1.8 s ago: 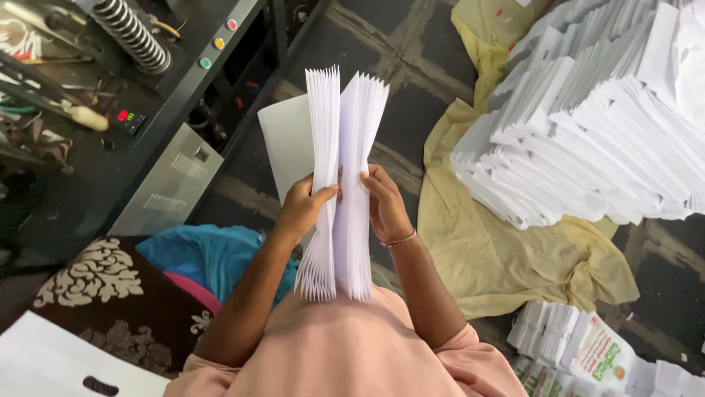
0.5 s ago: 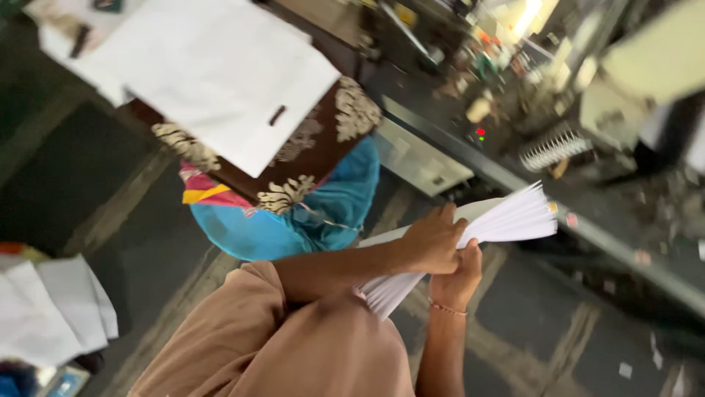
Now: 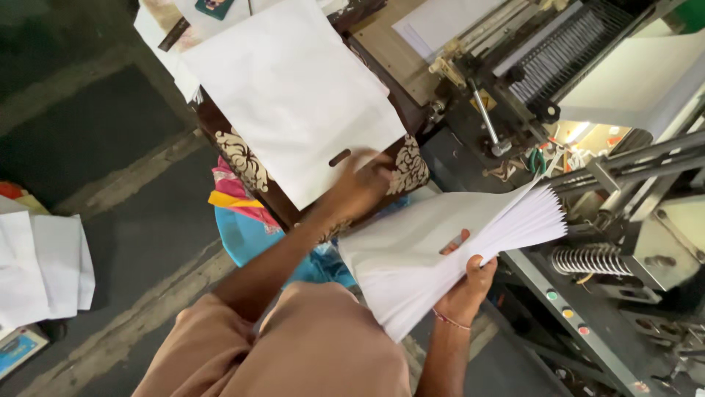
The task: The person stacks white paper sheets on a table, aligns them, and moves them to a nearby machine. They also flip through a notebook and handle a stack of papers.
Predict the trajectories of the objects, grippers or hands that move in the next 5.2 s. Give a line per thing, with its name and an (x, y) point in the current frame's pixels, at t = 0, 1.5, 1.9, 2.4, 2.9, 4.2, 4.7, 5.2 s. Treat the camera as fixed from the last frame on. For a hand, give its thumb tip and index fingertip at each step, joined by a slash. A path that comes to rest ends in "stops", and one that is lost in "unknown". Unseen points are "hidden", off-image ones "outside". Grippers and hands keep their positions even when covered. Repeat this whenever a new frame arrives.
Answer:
thick bundle of white bags: (446, 248) (500, 214) (497, 224) (466, 220) (447, 206) (442, 189) (446, 189) (432, 184)
single white bag with handle slot: (295, 97) (435, 214) hidden hidden hidden hidden hidden hidden
open handwritten notebook: hidden (331, 67) (321, 56) (317, 56) (312, 63) (299, 79) (295, 90) (294, 93)
left hand: (392, 185)/(395, 173) (430, 193)/(443, 191) (322, 133)/(311, 140) (318, 135)/(315, 140) (258, 58)/(264, 61) (313, 161)/(296, 161) (336, 133)/(330, 113) (263, 132)/(226, 121)
right hand: (475, 258)/(479, 240) (504, 216)/(511, 192) (537, 235)/(554, 201) (494, 225)/(506, 202) (473, 214)/(484, 189) (463, 190)/(478, 171) (469, 193)/(481, 170) (454, 182)/(467, 157)

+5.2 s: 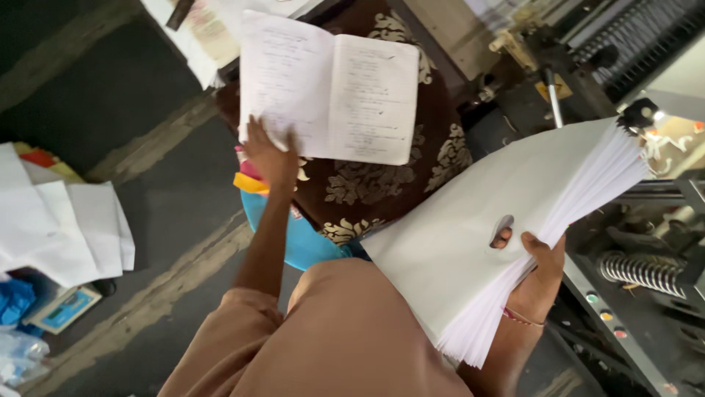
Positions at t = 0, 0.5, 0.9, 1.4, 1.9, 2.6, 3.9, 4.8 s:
thick bundle of white bags: (496, 232) (488, 236) (493, 244) (490, 241) (484, 237) (494, 249) (481, 239) (507, 225)
open handwritten notebook: (329, 94) (322, 93) (326, 96) (326, 96) (327, 95) (330, 92) (328, 98) (344, 93)
left hand: (292, 130)/(251, 118) (348, 143)/(335, 117) (294, 130)/(253, 121) (303, 133)/(272, 119) (350, 160)/(349, 153) (360, 123)/(358, 116) (343, 153)/(346, 154) (360, 146)/(360, 150)
right hand: (526, 239)/(543, 202) (520, 246)/(533, 207) (526, 253)/(540, 215) (522, 249)/(539, 210) (513, 247)/(530, 208) (526, 257)/(544, 220) (515, 242)/(528, 205) (547, 222)/(549, 185)

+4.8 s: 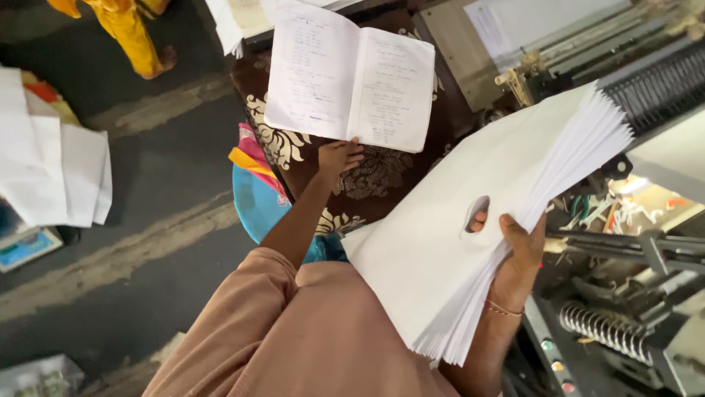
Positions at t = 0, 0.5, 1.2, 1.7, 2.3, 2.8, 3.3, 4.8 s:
thick bundle of white bags: (474, 221) (501, 219) (500, 205) (494, 198) (484, 200) (483, 198) (479, 203) (494, 213)
left hand: (357, 141)/(357, 146) (354, 142)/(352, 145) (357, 144)/(357, 152) (376, 143)/(365, 142) (394, 146)/(375, 119) (383, 129)/(365, 110) (360, 127)/(341, 105) (378, 146)/(364, 123)
right hand: (509, 220)/(518, 191) (525, 211)/(528, 185) (540, 199)/(538, 172) (538, 195)/(537, 166) (529, 192)/(529, 167) (532, 196)/(530, 173) (528, 198)/(531, 172) (537, 218)/(543, 188)

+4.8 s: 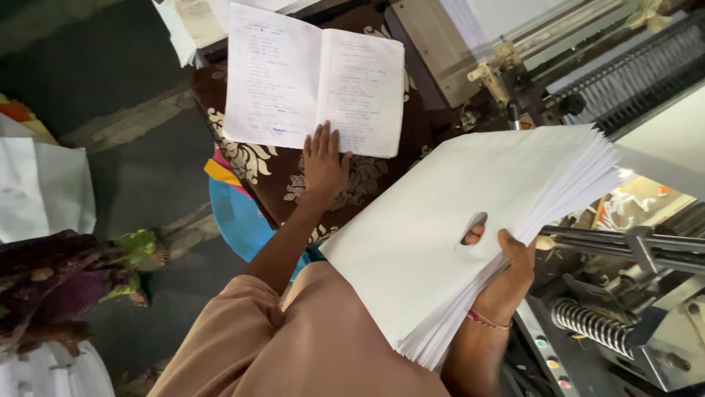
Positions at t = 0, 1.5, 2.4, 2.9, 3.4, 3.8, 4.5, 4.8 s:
thick bundle of white bags: (460, 232) (460, 232) (455, 224) (453, 224) (451, 224) (450, 221) stops
left hand: (349, 154)/(334, 131) (354, 148)/(335, 130) (363, 156)/(348, 124) (363, 156)/(347, 123) (320, 135)/(303, 120) (297, 131)/(262, 110) (284, 139)/(239, 128) (283, 138)/(238, 127)
right hand: (505, 238)/(512, 202) (503, 237)/(511, 199) (496, 229)/(506, 196) (492, 229)/(504, 195) (490, 229)/(499, 194) (487, 224)/(494, 191) stops

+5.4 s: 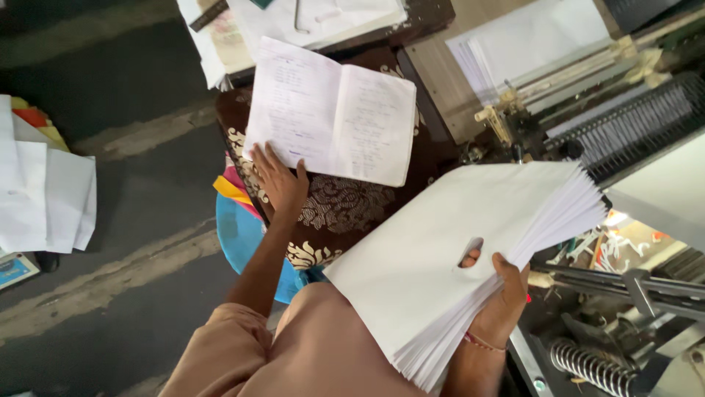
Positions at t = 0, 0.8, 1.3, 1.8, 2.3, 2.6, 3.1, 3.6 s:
thick bundle of white bags: (460, 258) (468, 273) (471, 271) (464, 263) (463, 261) (467, 267) (487, 297) (496, 370)
left hand: (302, 162)/(263, 144) (339, 161)/(330, 142) (334, 147)/(335, 140) (364, 176)/(371, 155) (369, 176)/(368, 152) (298, 147)/(306, 146) (333, 177)/(333, 178) outside/(516, 329)
right hand: (497, 262)/(508, 228) (511, 279)/(524, 242) (515, 275)/(526, 246) (507, 264)/(520, 238) (505, 263)/(518, 238) (510, 271)/(523, 246) (529, 295)/(539, 276) (525, 374)/(518, 333)

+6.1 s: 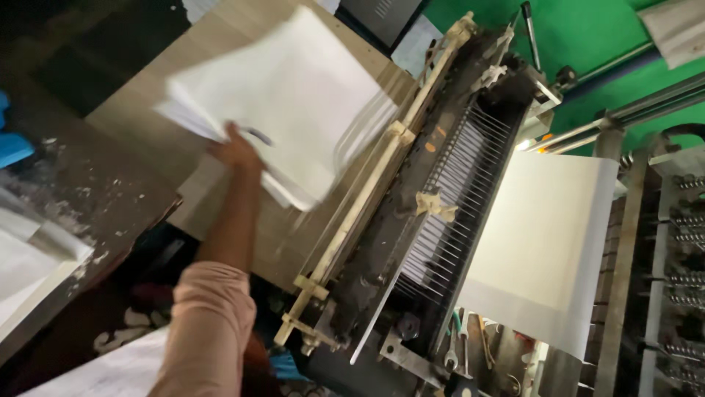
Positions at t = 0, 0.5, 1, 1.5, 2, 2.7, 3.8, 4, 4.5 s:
open handwritten notebook: (116, 373) (116, 373) (116, 373) outside outside outside outside outside outside
small loose stack of white bags: (281, 108) (211, 85) (226, 106) (226, 106) (226, 106) (226, 106) hidden hidden hidden
left hand: (235, 123)/(217, 139) (173, 82)/(115, 88) (232, 220)/(227, 215) outside outside outside outside outside outside

